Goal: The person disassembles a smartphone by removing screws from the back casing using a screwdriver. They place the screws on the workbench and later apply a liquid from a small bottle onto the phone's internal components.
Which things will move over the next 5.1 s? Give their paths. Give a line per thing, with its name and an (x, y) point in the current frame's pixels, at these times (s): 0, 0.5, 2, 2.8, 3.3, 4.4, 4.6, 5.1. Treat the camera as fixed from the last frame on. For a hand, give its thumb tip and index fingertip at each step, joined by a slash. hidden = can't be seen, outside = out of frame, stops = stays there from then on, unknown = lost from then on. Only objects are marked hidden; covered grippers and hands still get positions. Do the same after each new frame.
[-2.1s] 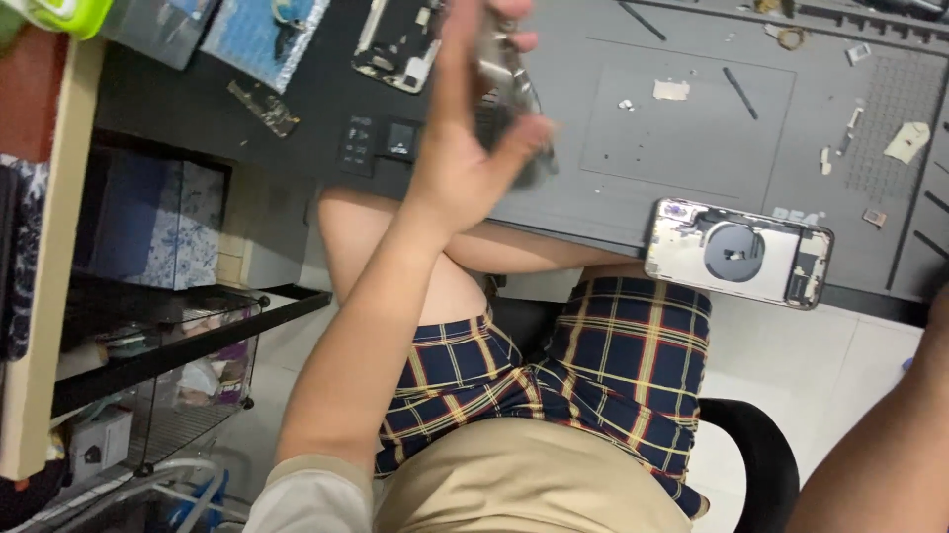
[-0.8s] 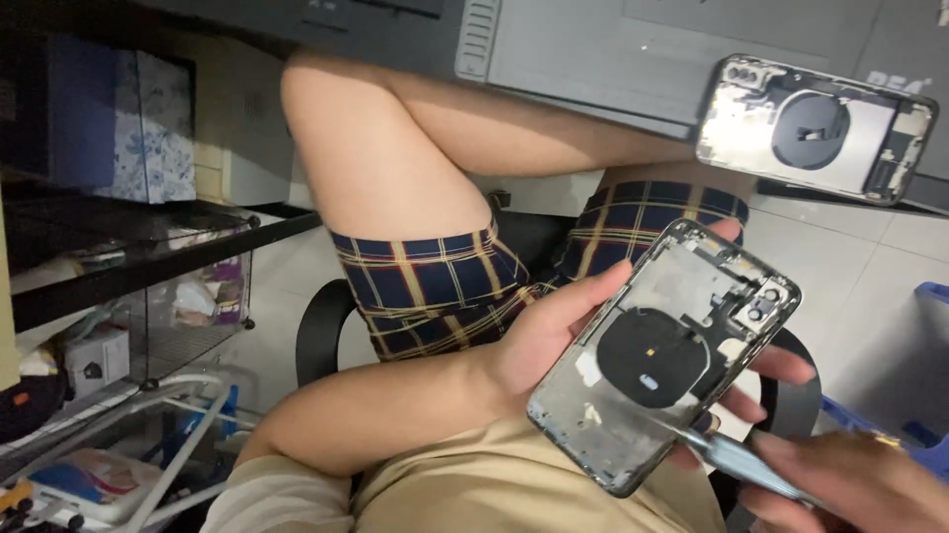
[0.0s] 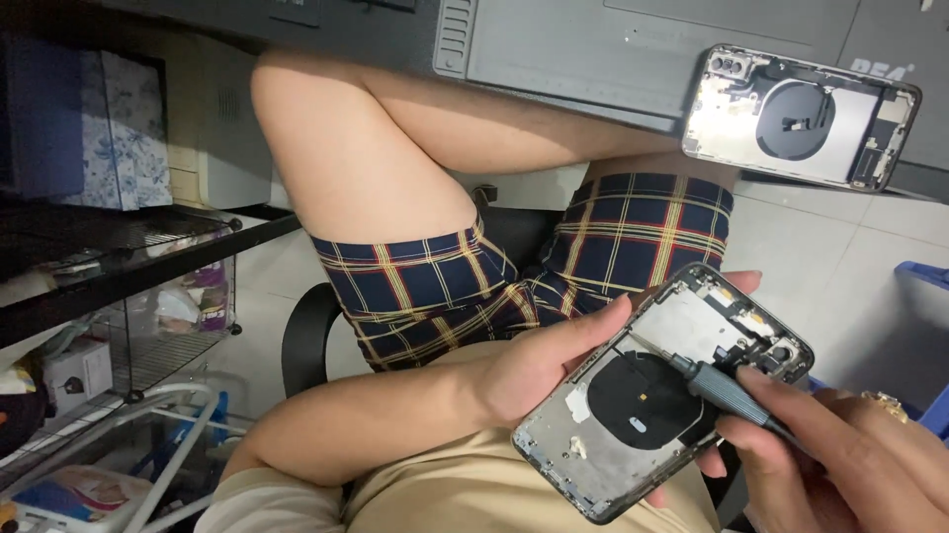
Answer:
gray precision screwdriver: (727, 394) (718, 389) (713, 406) (713, 407) (716, 405) (710, 393) stops
left hand: (627, 298)/(726, 385) (625, 293)/(724, 318) (617, 327)/(704, 321) (615, 324)/(697, 307) (613, 314)/(707, 300) (610, 311)/(699, 319) (609, 302)/(694, 272) (612, 301)/(695, 262)
right hand: (732, 402)/(748, 372) (716, 408)/(739, 369) (693, 419)/(709, 377) (693, 414)/(719, 379) (682, 408)/(734, 364) (656, 401)/(703, 346) (657, 399)/(706, 345) (674, 393)/(702, 353)

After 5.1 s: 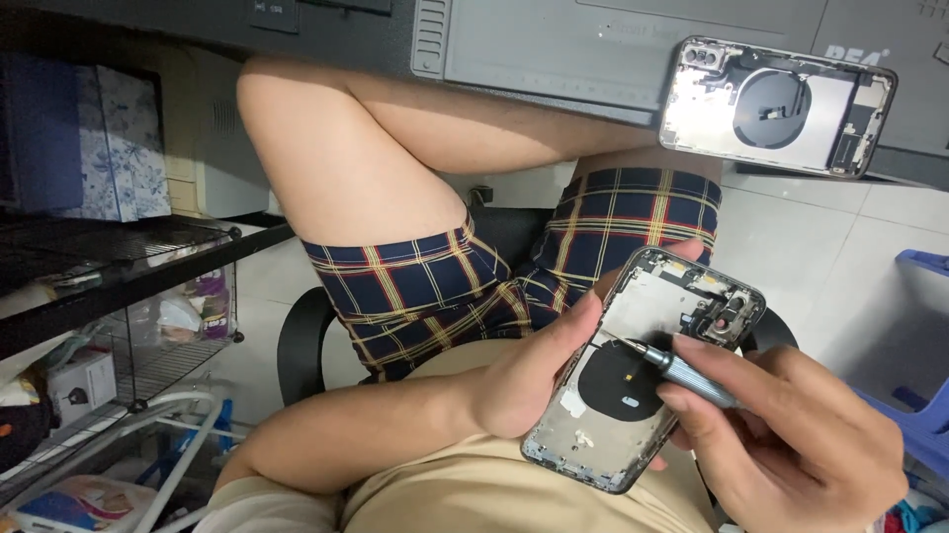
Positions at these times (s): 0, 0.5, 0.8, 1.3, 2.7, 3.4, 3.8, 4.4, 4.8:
dark gray phone back housing: (644, 370) (511, 275) (468, 268) (456, 235) (555, 316) stops
gray precision screwdriver: (694, 379) (776, 174) (600, 55) (559, 53) (563, 336) (585, 307) (592, 301) (591, 298) (611, 290)
left hand: (596, 292)/(682, 252) (445, 221)/(511, 159) (394, 217)/(451, 151) (380, 181)/(440, 119) (495, 231)/(595, 281) (502, 240)/(606, 308) (504, 243)/(606, 301) (506, 242)/(607, 302) (506, 244)/(611, 310)
right hand: (663, 383)/(689, 342) (731, 173)/(763, 145) (578, 62)/(596, 34) (562, 73)/(537, 13) (559, 352)/(580, 317) (583, 325)/(607, 292) (587, 319)/(613, 286) (588, 312)/(612, 281) (604, 301)/(631, 269)

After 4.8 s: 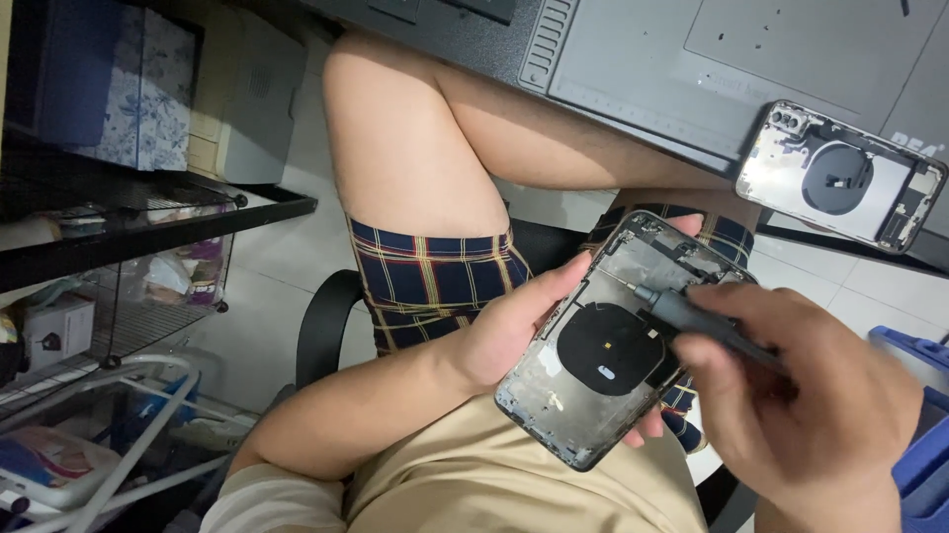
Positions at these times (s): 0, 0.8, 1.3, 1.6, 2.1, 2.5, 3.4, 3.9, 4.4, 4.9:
dark gray phone back housing: (626, 339) (629, 334) (629, 331) (630, 334) (625, 335) (623, 333) (622, 331) (624, 320) (616, 312) (616, 316)
gray precision screwdriver: (694, 317) (698, 314) (703, 310) (707, 312) (700, 311) (694, 310) (684, 312) (706, 308) (679, 291) (677, 295)
left hand: (587, 258)/(685, 336) (591, 258)/(692, 325) (594, 255)/(684, 254) (594, 258)/(685, 253) (591, 261)/(682, 276) (587, 259)/(675, 227) (587, 251)/(672, 227) (580, 240)/(668, 204) (576, 231)/(661, 198) (573, 235)/(659, 206)
right hand: (688, 326)/(716, 300) (680, 327)/(694, 304) (686, 323)/(729, 275) (697, 326)/(734, 274) (688, 325)/(726, 274) (688, 324)/(708, 271) (663, 318)/(680, 280) (681, 313)/(700, 274) (658, 293)/(675, 266) (656, 294)/(676, 272)

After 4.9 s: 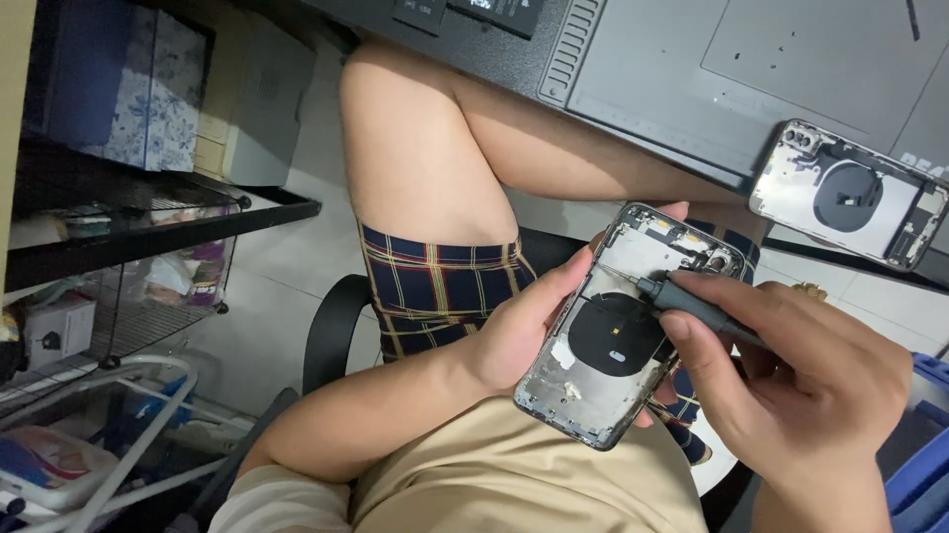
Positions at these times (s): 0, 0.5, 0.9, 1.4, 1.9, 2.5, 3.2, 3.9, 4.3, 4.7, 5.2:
dark gray phone back housing: (630, 326) (628, 325) (601, 294) (588, 284) (595, 278) (601, 283) (641, 362) (645, 364) (646, 363) (640, 352) (646, 336)
gray precision screwdriver: (692, 306) (691, 306) (871, 224) (747, 76) (721, 77) (783, 76) (738, 333) (740, 330) (740, 329) (734, 309) (731, 293)
left hand: (590, 245)/(672, 218) (587, 245)/(671, 216) (567, 222)/(632, 184) (549, 213)/(613, 177) (557, 206)/(623, 168) (557, 206)/(629, 169) (592, 270)/(669, 301) (604, 270)/(706, 303) (605, 265)/(711, 291) (603, 256)/(717, 279) (602, 243)/(701, 213)
right hand: (672, 305)/(691, 284) (674, 305)/(694, 282) (807, 206)/(833, 176) (729, 70)/(738, 66) (728, 77)/(688, 58) (783, 76)/(777, 33) (720, 380)/(791, 325) (726, 377)/(787, 318) (725, 368)/(785, 313) (716, 326)/(754, 288) (726, 311)/(772, 279)

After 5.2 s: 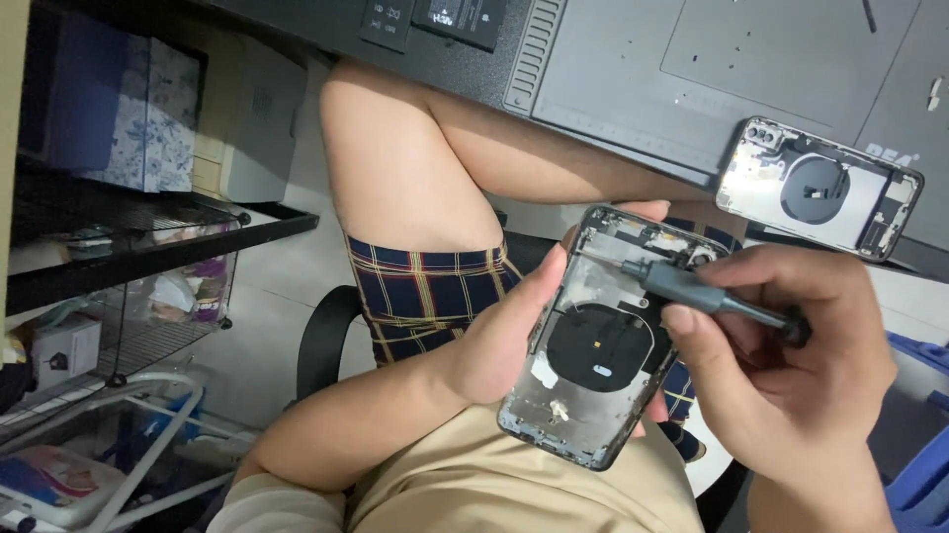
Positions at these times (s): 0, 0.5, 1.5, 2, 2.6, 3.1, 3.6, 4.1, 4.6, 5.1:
gray precision screwdriver: (694, 292) (703, 298) (700, 312) (703, 326) (703, 330) (703, 327) (702, 325) (704, 321) (694, 318) (692, 317)
left hand: (561, 250)/(663, 215) (566, 259)/(669, 223) (562, 272)/(666, 236) (558, 287)/(670, 249) (561, 272)/(674, 240) (564, 273)/(675, 243) (563, 274)/(669, 245) (564, 274)/(667, 245) (559, 271)/(658, 234) (557, 266)/(657, 230)
right hand: (689, 311)/(733, 277) (690, 321)/(743, 267) (682, 327)/(719, 280) (675, 342)/(706, 299) (665, 324)/(686, 293) (664, 323)/(686, 293) (666, 320)/(690, 291) (690, 328)/(729, 295) (663, 329)/(684, 290) (665, 325)/(686, 288)

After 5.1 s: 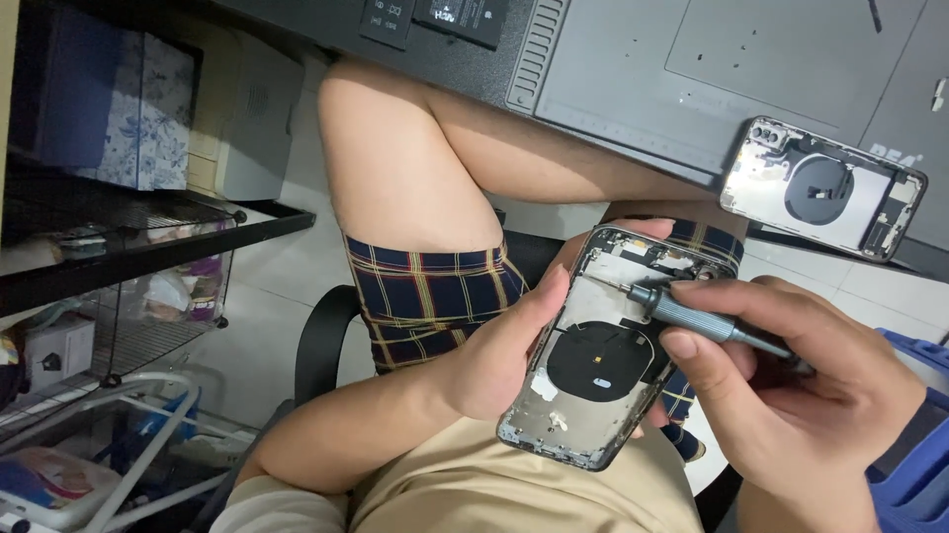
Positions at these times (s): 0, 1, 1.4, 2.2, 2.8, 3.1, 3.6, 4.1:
dark gray phone back housing: (611, 348) (614, 346) (615, 347) (610, 339) (547, 280) (545, 270) (555, 279) (601, 359)
gray precision screwdriver: (700, 318) (706, 318) (712, 312) (710, 315) (728, 74) (695, 79) (740, 81) (737, 319)
left hand: (565, 266)/(664, 230) (569, 266)/(667, 229) (573, 269)/(666, 232) (559, 254)/(659, 220) (494, 207)/(555, 161) (491, 197)/(556, 151) (498, 195)/(577, 151) (567, 266)/(673, 249)
right hand: (673, 325)/(693, 289) (678, 321)/(701, 287) (700, 313)/(718, 289) (691, 316)/(712, 282) (706, 77)/(727, 59) (697, 81)/(666, 47) (727, 85)/(738, 25) (709, 344)/(756, 287)

